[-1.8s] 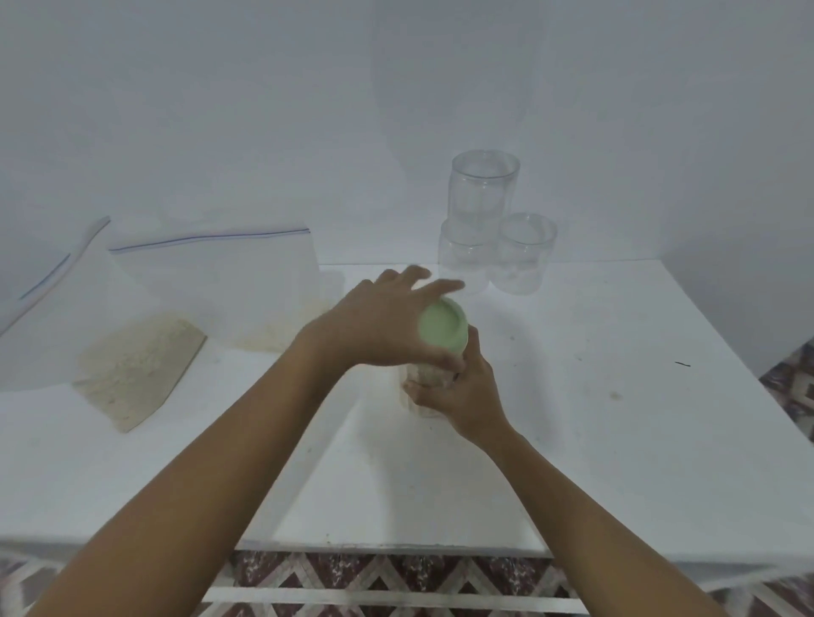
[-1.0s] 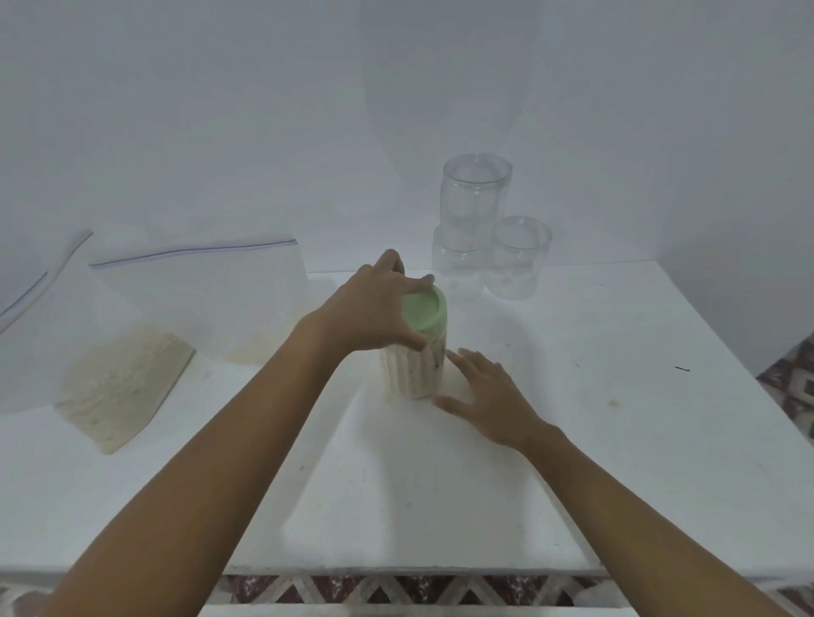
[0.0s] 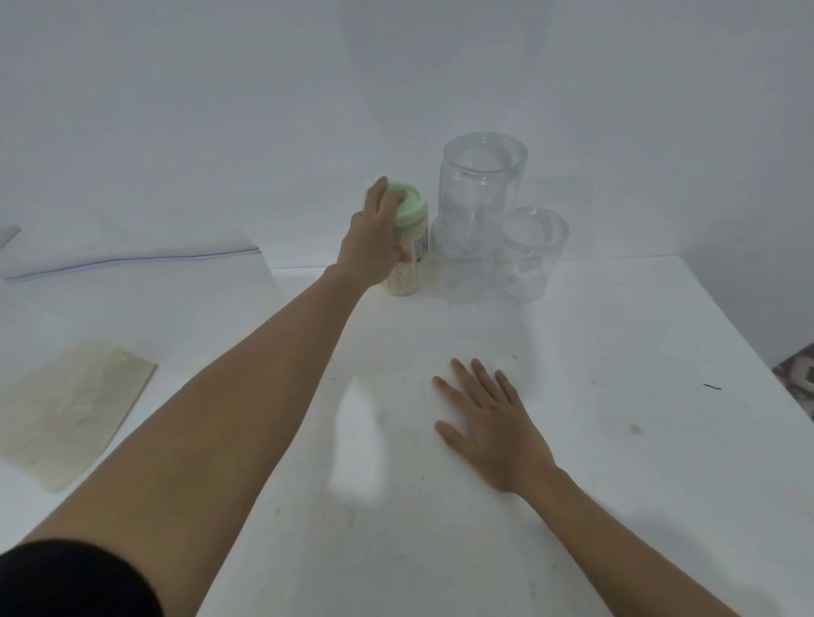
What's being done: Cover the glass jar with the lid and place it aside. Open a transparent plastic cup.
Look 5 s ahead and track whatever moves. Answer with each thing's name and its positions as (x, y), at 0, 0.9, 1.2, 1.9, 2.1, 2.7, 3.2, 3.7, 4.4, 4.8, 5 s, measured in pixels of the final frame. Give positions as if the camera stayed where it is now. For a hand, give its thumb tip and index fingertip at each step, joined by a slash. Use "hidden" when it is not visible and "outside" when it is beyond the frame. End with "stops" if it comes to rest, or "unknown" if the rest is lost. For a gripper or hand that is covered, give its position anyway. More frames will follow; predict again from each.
transparent plastic cup: (480, 187) (480, 187) (469, 194) (414, 412) (405, 420) (405, 443) (409, 439) (397, 438) (387, 437) (381, 433) (378, 435)
clear round plastic lid: (485, 153) (485, 153) (472, 154) (412, 403) (402, 410) (396, 426) (400, 420) (386, 417) (373, 385) (296, 442) (303, 453)
left hand: (406, 262)/(400, 196) (392, 395)/(385, 351) (388, 395)/(384, 351) (362, 372)/(383, 359) (352, 384)/(380, 359) (421, 468)/(442, 410) (430, 454)/(435, 411) (419, 449)/(355, 382) (404, 438)/(413, 345) (315, 493)/(320, 399) (321, 501)/(325, 413)
right hand: (442, 420)/(438, 373) (446, 182)/(474, 126) (444, 177)/(481, 150) (392, 461)/(436, 370) (377, 480)/(438, 369) (356, 487)/(404, 390) (355, 487)/(403, 392) (353, 494)/(407, 397) (349, 489)/(407, 391) (347, 503)/(405, 390) (371, 519)/(403, 396)

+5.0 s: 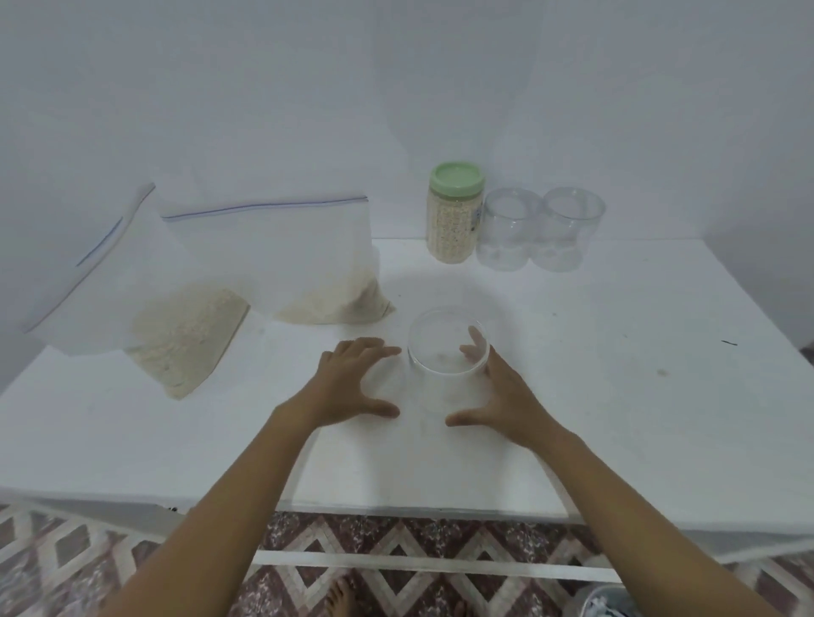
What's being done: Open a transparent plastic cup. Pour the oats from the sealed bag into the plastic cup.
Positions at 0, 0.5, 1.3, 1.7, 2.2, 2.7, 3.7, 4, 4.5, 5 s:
zip bag of oats: (287, 262) (287, 262) (274, 267) (273, 263) (276, 215) (234, 161) (329, 179) (388, 217) (423, 229) (437, 232)
left hand: (399, 413)/(398, 348) (205, 264)/(194, 254) (179, 230)/(194, 235) (187, 222)/(195, 223) (237, 257)/(216, 235) (234, 261)/(241, 228) (230, 238)/(273, 219) (255, 249)/(299, 229) (283, 233)/(307, 216) (292, 219)/(313, 203)
right hand: (444, 423)/(468, 333) (430, 241)/(419, 229) (300, 226)/(305, 227) (243, 247)/(277, 228) (203, 113)/(217, 140) outside (431, 19)/(388, 3) (538, 113)/(504, 92) (598, 186)/(579, 168) (606, 206)/(596, 194)

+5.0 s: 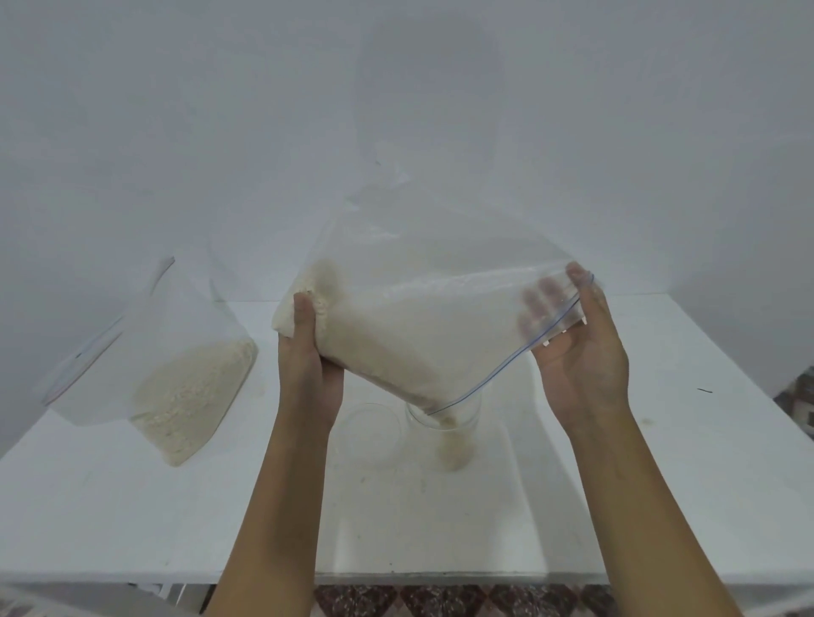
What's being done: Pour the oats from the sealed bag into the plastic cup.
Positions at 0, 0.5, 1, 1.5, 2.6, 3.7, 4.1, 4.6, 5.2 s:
zip bag of oats: (430, 299) (432, 296) (428, 295) (430, 295) (436, 304) (445, 288) (451, 288) (453, 276) (457, 257)
left hand: (302, 293)/(319, 276) (305, 286)/(322, 269) (309, 282)/(324, 266) (314, 279)/(326, 263) (307, 292)/(329, 278) (304, 269)/(333, 250) (313, 269)/(342, 252) (306, 252)/(338, 235) (307, 237)/(336, 222)
right hand: (572, 279)/(564, 268) (576, 288)/(567, 277) (575, 298)/(566, 286) (570, 300)/(564, 289) (563, 311)/(562, 297) (574, 309)/(572, 297) (584, 308)/(583, 296) (587, 298)/(588, 288) (603, 282)/(604, 271)

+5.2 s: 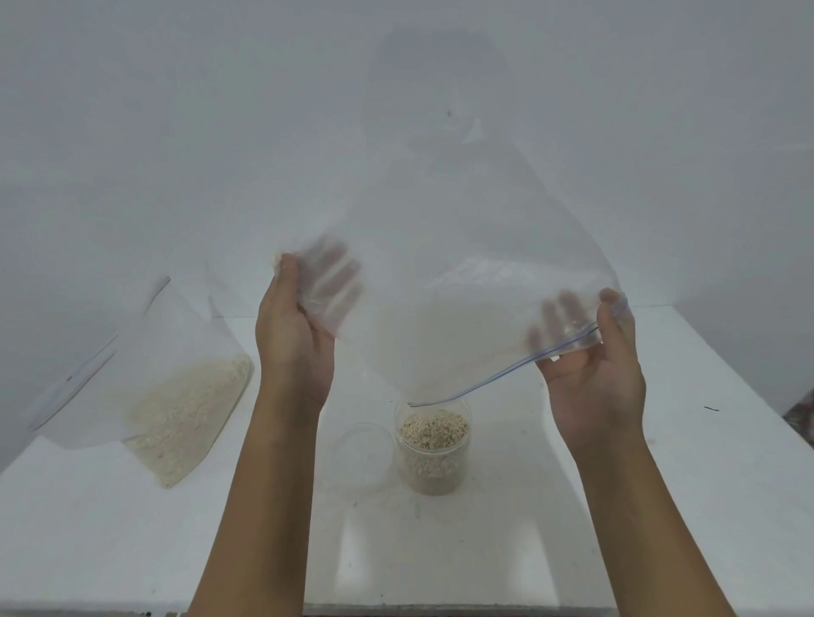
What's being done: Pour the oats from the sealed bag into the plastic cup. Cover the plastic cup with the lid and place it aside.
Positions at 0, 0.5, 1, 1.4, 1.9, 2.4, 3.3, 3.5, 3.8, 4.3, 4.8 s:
transparent plastic cup: (432, 449) (432, 449) (432, 449) (432, 449) (432, 449) (432, 449) (483, 438) (501, 439) (493, 439) stops
clear round plastic lid: (361, 455) (361, 455) (361, 455) (361, 455) (361, 455) (360, 457) (368, 463) (367, 460) (373, 463) (370, 464) (429, 393)
zip bag of oats: (448, 277) (406, 276) (342, 271) (314, 371) (310, 385) stops
left hand: (293, 261)/(322, 245) (254, 289)/(246, 274) (267, 256)/(267, 260) (252, 357)/(233, 326) (276, 384)/(276, 374) (360, 436)/(363, 417) (394, 477)/(384, 427) (395, 475)/(385, 425) (400, 483)/(396, 434) (390, 496)/(391, 427) (456, 399)/(433, 359)
right hand: (596, 304)/(597, 293) (506, 275)/(526, 234) (351, 178)/(342, 153) (334, 372)/(333, 355) (349, 385)/(337, 369) (397, 378)/(393, 367) (457, 470)/(504, 406) (475, 471)/(509, 408) (469, 487)/(507, 414) stops

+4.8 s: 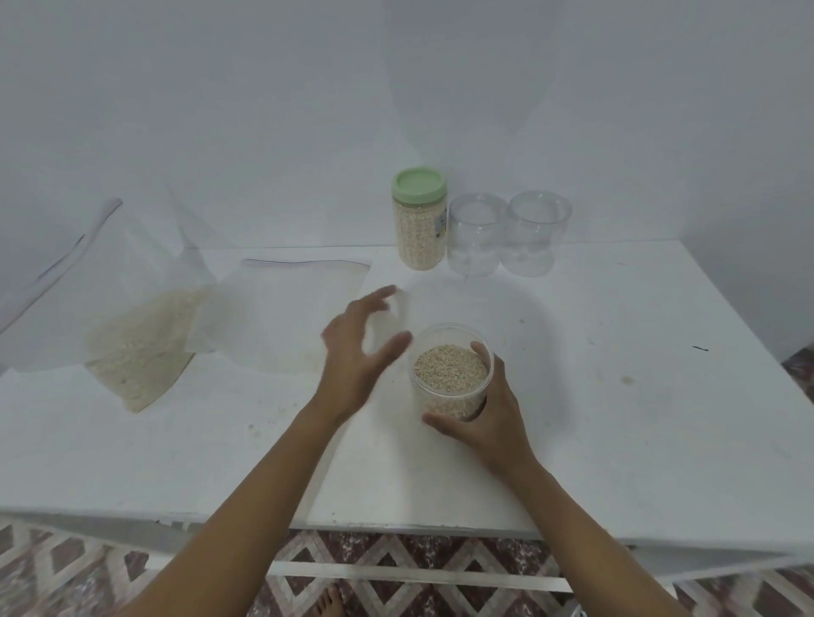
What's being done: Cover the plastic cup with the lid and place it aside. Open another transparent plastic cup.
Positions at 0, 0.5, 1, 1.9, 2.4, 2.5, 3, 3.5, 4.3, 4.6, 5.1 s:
transparent plastic cup: (450, 373) (456, 377) (455, 385) (434, 335) (425, 272) stops
clear round plastic lid: (384, 323) (454, 356) (452, 353) (429, 306) (422, 248) stops
transparent plastic cup: (476, 234) (476, 234) (476, 234) (476, 234) (476, 234) (476, 234) (476, 234) (478, 239) (422, 358) (422, 367) (425, 358)
clear round plastic lid: (478, 209) (478, 209) (478, 209) (478, 209) (478, 209) (478, 209) (478, 209) (479, 217) (419, 340) (417, 348) (413, 341)
left hand: (407, 329)/(392, 288) (486, 393)/(479, 321) (505, 381)/(472, 312) (459, 354)/(442, 293) (434, 283)/(426, 246) (439, 288)/(416, 235) (413, 332)/(383, 298) (410, 330)/(383, 300) (431, 352)/(424, 301) (440, 376)/(439, 314) (457, 363)/(406, 304)
right hand: (423, 418)/(470, 345) (423, 414)/(468, 341) (419, 415)/(447, 361) (445, 394)/(464, 350) (449, 387)/(459, 347) (450, 385)/(458, 347) (468, 270)/(479, 240) (468, 273)/(478, 229) (397, 385)/(433, 348) (382, 396)/(433, 322) (376, 378)/(422, 331)

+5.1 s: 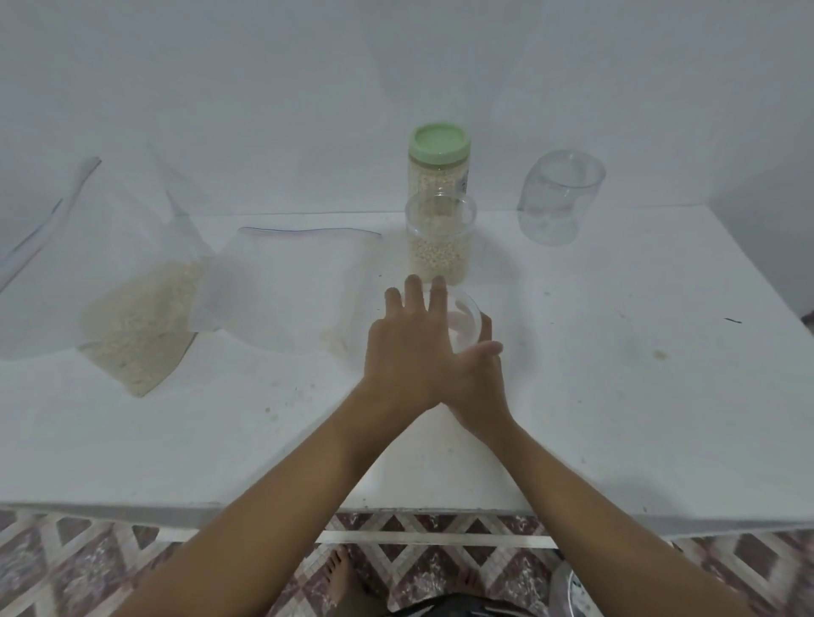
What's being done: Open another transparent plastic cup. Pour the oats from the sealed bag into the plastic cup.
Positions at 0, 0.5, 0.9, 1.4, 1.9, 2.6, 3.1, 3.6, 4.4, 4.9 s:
transparent plastic cup: (455, 336) (444, 337) (442, 339) (433, 336) (424, 339) stops
clear round plastic lid: (443, 318) (440, 318) (435, 311) (340, 335) (360, 357) (359, 350) stops
zip bag of oats: (109, 288) (109, 288) (109, 288) (109, 288) (109, 288) (109, 288) (124, 310) (125, 314) (124, 222) (261, 316)
left hand: (497, 342)/(435, 278) (458, 370)/(442, 311) (463, 352)/(470, 270) (370, 373)/(346, 297) (383, 388)/(350, 320) (107, 219)/(116, 229) (44, 224)/(50, 261) (38, 210)/(68, 259) outside (136, 227)/(109, 250)
right hand: (408, 359)/(450, 306) (401, 372)/(455, 303) (398, 371)/(454, 302) (401, 376)/(457, 301) (414, 392)/(461, 325) (206, 306)/(204, 320) (27, 204)/(72, 243) (51, 211)/(55, 252) (150, 49)/(135, 84) (312, 200)/(329, 219)

